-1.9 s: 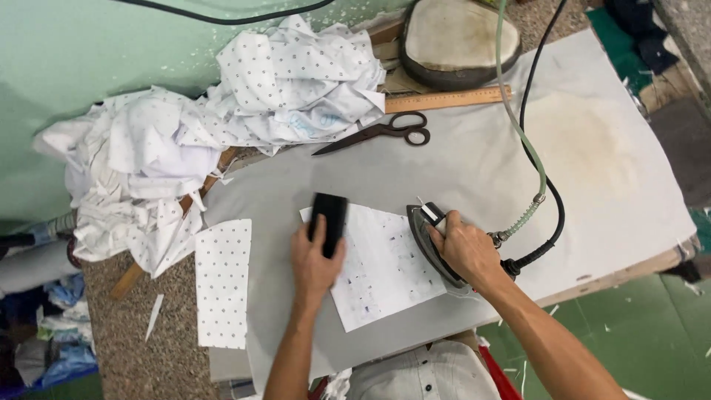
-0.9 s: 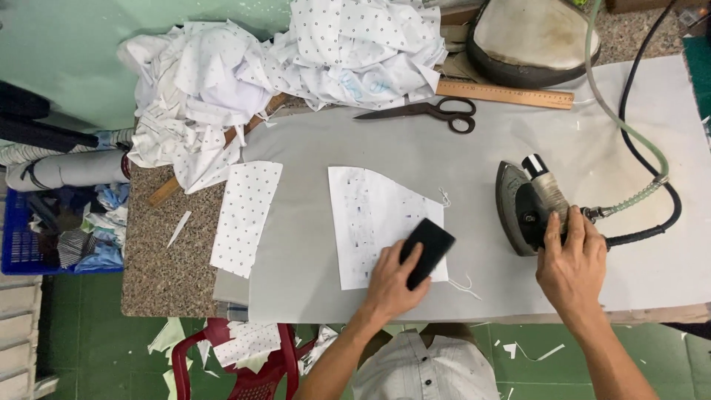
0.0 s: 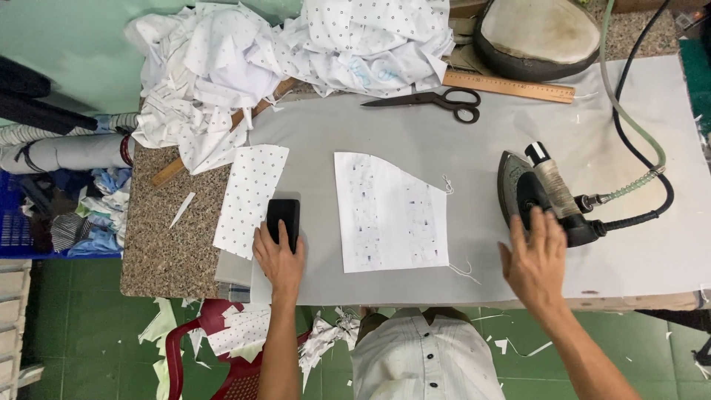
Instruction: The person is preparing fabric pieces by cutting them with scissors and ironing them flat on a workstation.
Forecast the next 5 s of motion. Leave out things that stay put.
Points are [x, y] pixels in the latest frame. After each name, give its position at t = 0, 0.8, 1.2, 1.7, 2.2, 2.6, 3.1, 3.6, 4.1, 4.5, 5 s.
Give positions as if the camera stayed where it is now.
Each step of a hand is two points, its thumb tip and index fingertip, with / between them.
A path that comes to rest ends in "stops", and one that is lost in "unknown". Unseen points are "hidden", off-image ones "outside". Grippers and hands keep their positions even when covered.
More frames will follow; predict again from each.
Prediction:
steam iron: [540, 201] [540, 201] [540, 201] [536, 201] [524, 215] [527, 215] [525, 214] [527, 210] [526, 216] [415, 237] [398, 248]
left hand: [300, 238]/[284, 220] [378, 273]/[365, 271] [376, 269]/[362, 270] [380, 259]/[367, 257] [437, 255]/[442, 245] [399, 271]/[384, 266] [421, 257]/[415, 243] [423, 295]/[413, 290] [404, 298]/[400, 296] [381, 293]/[368, 283] [379, 285]/[357, 269]
right hand: [504, 240]/[517, 215] [426, 263]/[434, 255] [426, 264]/[440, 263] [537, 178]/[571, 166] [517, 198]/[541, 187] [518, 199]/[543, 187] [518, 198]/[542, 186] [513, 245]/[548, 205] [520, 196]/[527, 195] [401, 234]/[396, 207] [384, 261]/[391, 240]

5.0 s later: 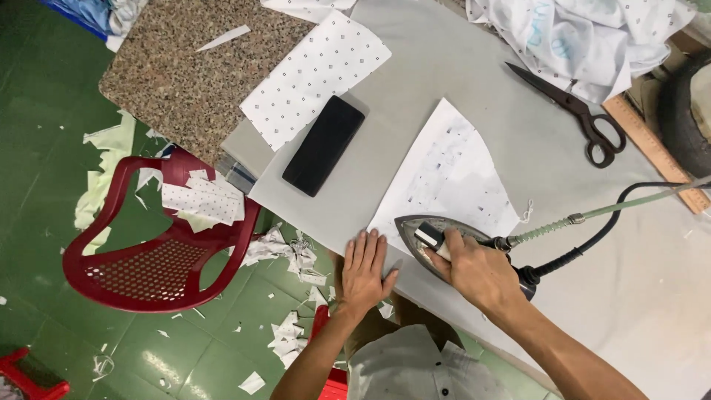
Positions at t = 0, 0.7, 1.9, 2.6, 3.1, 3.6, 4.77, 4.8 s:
steam iron: [458, 254] [406, 228] [612, 264] [666, 271] stops
black smartphone: [323, 146] [323, 146] [400, 200] [351, 126] [339, 127] stops
left hand: [398, 267]/[384, 236] [340, 258]/[330, 232] [399, 223]/[407, 199] [364, 147]/[361, 119] [444, 140]/[447, 108] [440, 138]/[443, 106] [402, 139]/[405, 112] [418, 141]/[423, 116]
right hand: [430, 255]/[448, 237] [381, 241]/[395, 222] [581, 229]/[603, 239] [589, 308]/[618, 284] [586, 296]/[617, 271] stops

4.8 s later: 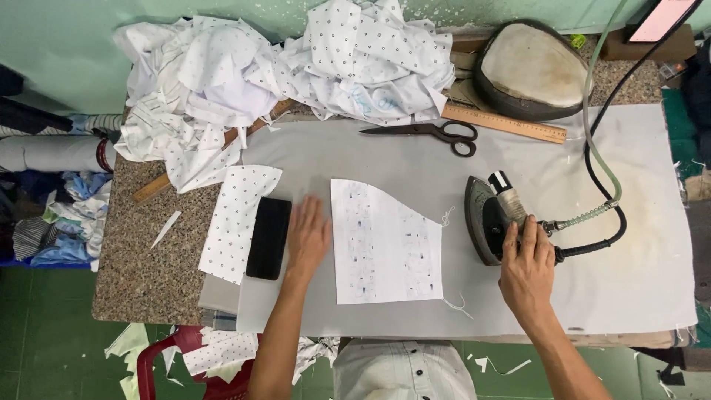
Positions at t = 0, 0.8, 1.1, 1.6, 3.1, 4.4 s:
steam iron: [501, 223] [501, 223] [501, 223] [501, 223] [501, 223] [341, 264]
black smartphone: [269, 238] [269, 238] [273, 238] [299, 273] [297, 277] [254, 241]
left hand: [330, 217]/[321, 199] [322, 213]/[304, 192] [294, 253]/[268, 241] [315, 283]/[294, 277] [315, 273]/[283, 252] [318, 194]/[332, 181]
right hand: [516, 256]/[514, 226] [517, 254]/[516, 225] [519, 249]/[515, 219] [506, 252]/[514, 218] [508, 256]/[516, 218] [341, 257]/[365, 248]

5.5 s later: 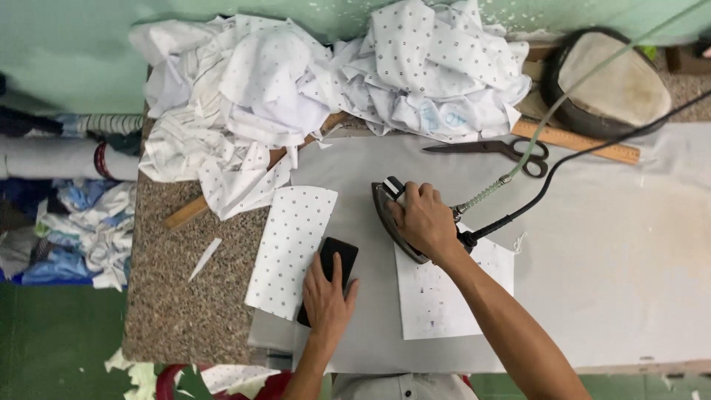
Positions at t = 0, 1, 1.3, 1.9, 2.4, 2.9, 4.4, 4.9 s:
steam iron: [411, 223] [412, 216] [406, 207] [412, 207] [416, 211] [407, 203] [558, 252] [608, 254]
black smartphone: [329, 280] [402, 286] [402, 285] [404, 288] [403, 286] [403, 287] [383, 225] [341, 297]
left hand: [357, 280]/[335, 253] [424, 282]/[403, 263] [424, 282]/[403, 263] [424, 282]/[404, 265] [423, 282]/[404, 262] [425, 281]/[402, 263] [403, 231]/[397, 209] [361, 296]/[347, 280]
right hand: [391, 202]/[411, 197] [383, 209]/[405, 196] [377, 199]/[399, 186] [379, 192]/[398, 182] [387, 201]/[406, 193] [379, 193]/[397, 185] [535, 231]/[558, 227] [606, 253]/[629, 223]

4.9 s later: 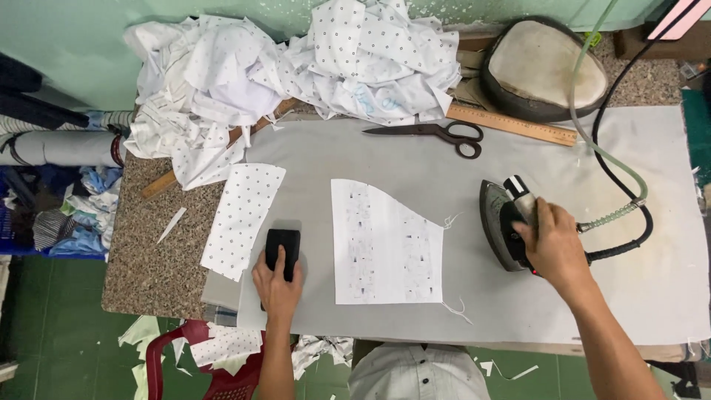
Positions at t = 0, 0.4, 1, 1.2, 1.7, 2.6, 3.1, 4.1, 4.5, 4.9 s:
steam iron: [515, 227] [518, 229] [478, 228] [408, 219] [387, 201] [454, 234] [503, 259] [548, 248] stops
black smartphone: [281, 264] [276, 267] [276, 267] [276, 267] [276, 267] [276, 267] [276, 267] [307, 192] [280, 196] [280, 196]
left hand: [296, 263]/[282, 246] [323, 249]/[303, 231] [366, 244]/[343, 222] [362, 225]/[343, 203] [357, 205]/[340, 183] [357, 205]/[341, 183] [335, 225]/[310, 201] [327, 193]/[325, 170] [347, 200]/[323, 186] [346, 199]/[341, 200]
right hand: [518, 227]/[539, 198] [543, 260]/[541, 227] [459, 207]/[483, 191] [391, 204]/[406, 189] [364, 190]/[386, 190] [433, 215]/[454, 219] [494, 234]/[518, 238] [549, 278]/[560, 251] [445, 239]/[446, 218] [412, 238]/[429, 208]

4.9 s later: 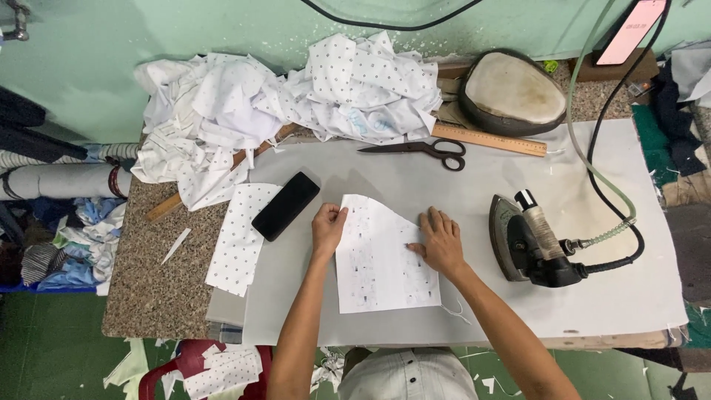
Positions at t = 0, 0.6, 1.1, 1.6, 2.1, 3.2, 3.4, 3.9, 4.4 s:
steam iron: [531, 242] [531, 242] [531, 242] [531, 242] [501, 235] [325, 283] [329, 283] [375, 266] [417, 263]
black smartphone: [286, 206] [286, 206] [286, 206] [286, 206] [286, 206] [240, 279] [242, 285] [299, 278] [319, 270]
white fabric piece with curved edge: [388, 258] [387, 163] [380, 239] stops
left hand: [345, 210]/[340, 212] [306, 197]/[311, 190] [309, 294]/[324, 284] [391, 287]/[379, 259] [323, 252]/[301, 231] [271, 303]/[257, 284] [272, 311]/[256, 291] [327, 299]/[310, 281] [337, 290]/[321, 275]
right hand: [408, 244]/[421, 216] [452, 184]/[448, 180] [462, 277]/[440, 262] [536, 275]/[543, 249] [489, 217]/[510, 204] [307, 302]/[319, 288] [304, 303]/[323, 288] [365, 296]/[365, 276] [405, 290]/[409, 271]

